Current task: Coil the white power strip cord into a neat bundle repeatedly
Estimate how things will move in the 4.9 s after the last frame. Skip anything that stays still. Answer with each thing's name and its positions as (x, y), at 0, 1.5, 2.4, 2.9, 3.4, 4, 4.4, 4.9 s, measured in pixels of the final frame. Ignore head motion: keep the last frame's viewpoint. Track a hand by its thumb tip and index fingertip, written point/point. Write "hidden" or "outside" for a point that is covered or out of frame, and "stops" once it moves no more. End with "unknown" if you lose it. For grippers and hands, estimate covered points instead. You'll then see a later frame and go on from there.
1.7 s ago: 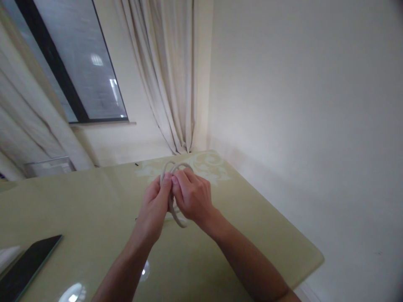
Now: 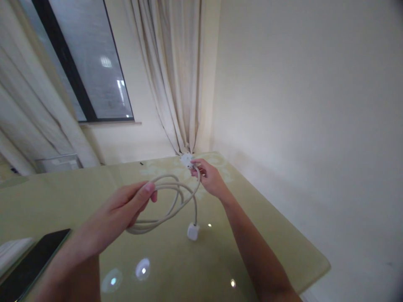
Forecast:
white power strip with cord: (178, 195) (185, 192) (215, 179) stops
left hand: (151, 187)/(149, 198) (169, 178)/(179, 178) (186, 200)/(189, 208) unknown
right hand: (192, 174)/(190, 165) (189, 168)/(189, 173) (215, 165)/(217, 163) (166, 224)/(162, 217) (171, 230)/(166, 215) (179, 216)/(179, 198) (188, 205)/(193, 184) (230, 178)/(234, 175)

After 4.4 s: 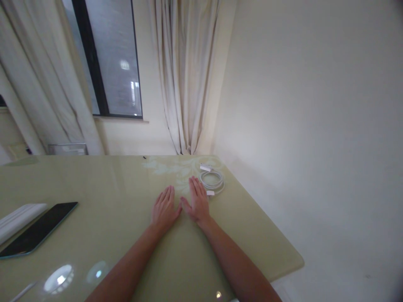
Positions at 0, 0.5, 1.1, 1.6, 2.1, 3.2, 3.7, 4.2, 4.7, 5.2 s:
white power strip with cord: (212, 179) (212, 179) (211, 180) (210, 184) (208, 173) (183, 178) (178, 176) (190, 168) (191, 163) (189, 155)
left hand: (180, 202)/(177, 189) (179, 201)/(176, 210) (181, 202)/(177, 213) (184, 204)/(178, 216) (185, 187)/(185, 189) (167, 168)/(167, 167) (162, 163)/(163, 165) (165, 175)/(149, 187) (161, 189)/(152, 195) unknown
right hand: (183, 197)/(189, 178) (224, 179)/(228, 177) (219, 183)/(222, 183) (221, 183)/(222, 179) (208, 166)/(209, 160) (190, 151)/(190, 163) (188, 150)/(187, 158) (210, 143)/(211, 152) (229, 141)/(228, 143) (232, 141)/(227, 139)

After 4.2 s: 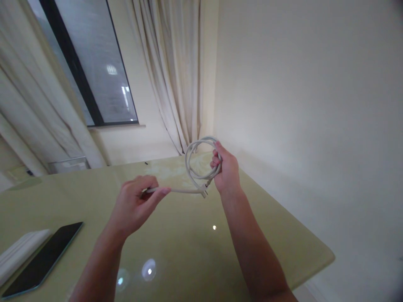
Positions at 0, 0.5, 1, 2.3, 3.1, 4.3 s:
white power strip with cord: (196, 174) (196, 166) (191, 161) (170, 162) (164, 169) (173, 185)
left hand: (168, 185)/(152, 200) (167, 197)/(159, 204) unknown
right hand: (214, 140)/(216, 150) (236, 135)/(235, 138) (240, 136)/(234, 134) (217, 140)/(209, 144) (214, 147)/(198, 161) (242, 129)/(232, 129)

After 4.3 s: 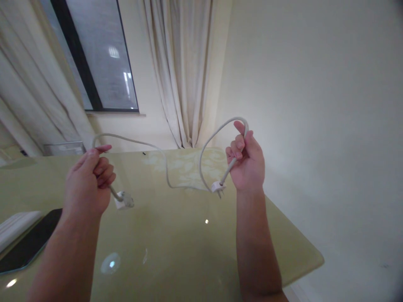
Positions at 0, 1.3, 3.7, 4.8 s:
white power strip with cord: (170, 178) (194, 184) (179, 182) (171, 186)
left hand: (105, 152)/(110, 148) (120, 155)/(127, 147) (155, 146)/(165, 148) (170, 156)/(171, 153)
right hand: (249, 125)/(238, 125) (254, 130)/(244, 117) unknown

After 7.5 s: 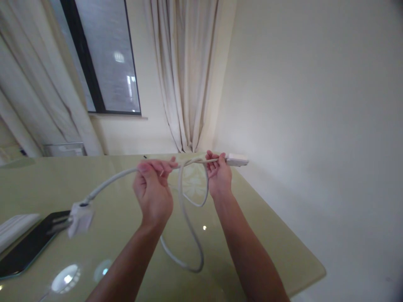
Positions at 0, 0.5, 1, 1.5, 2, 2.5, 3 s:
white power strip with cord: (181, 191) (207, 198) (204, 230) (178, 213) (187, 206) (176, 200) (165, 192)
left hand: (148, 156)/(164, 170) (54, 150)/(66, 168) (143, 150)/(149, 164) (182, 165)/(177, 182) (182, 159)/(182, 167) (170, 154)/(173, 156) (159, 146)/(164, 154)

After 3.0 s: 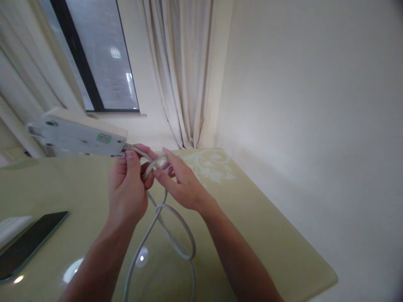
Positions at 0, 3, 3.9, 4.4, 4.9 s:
white power strip with cord: (151, 195) (194, 198) (176, 212) (181, 204) (167, 202)
left hand: (139, 144)/(148, 152) (187, 169)/(182, 184) (182, 185)/(192, 174) (178, 182)/(190, 176) (162, 165)/(168, 159)
right hand: (155, 173)/(161, 149) (179, 151)/(182, 149) unknown

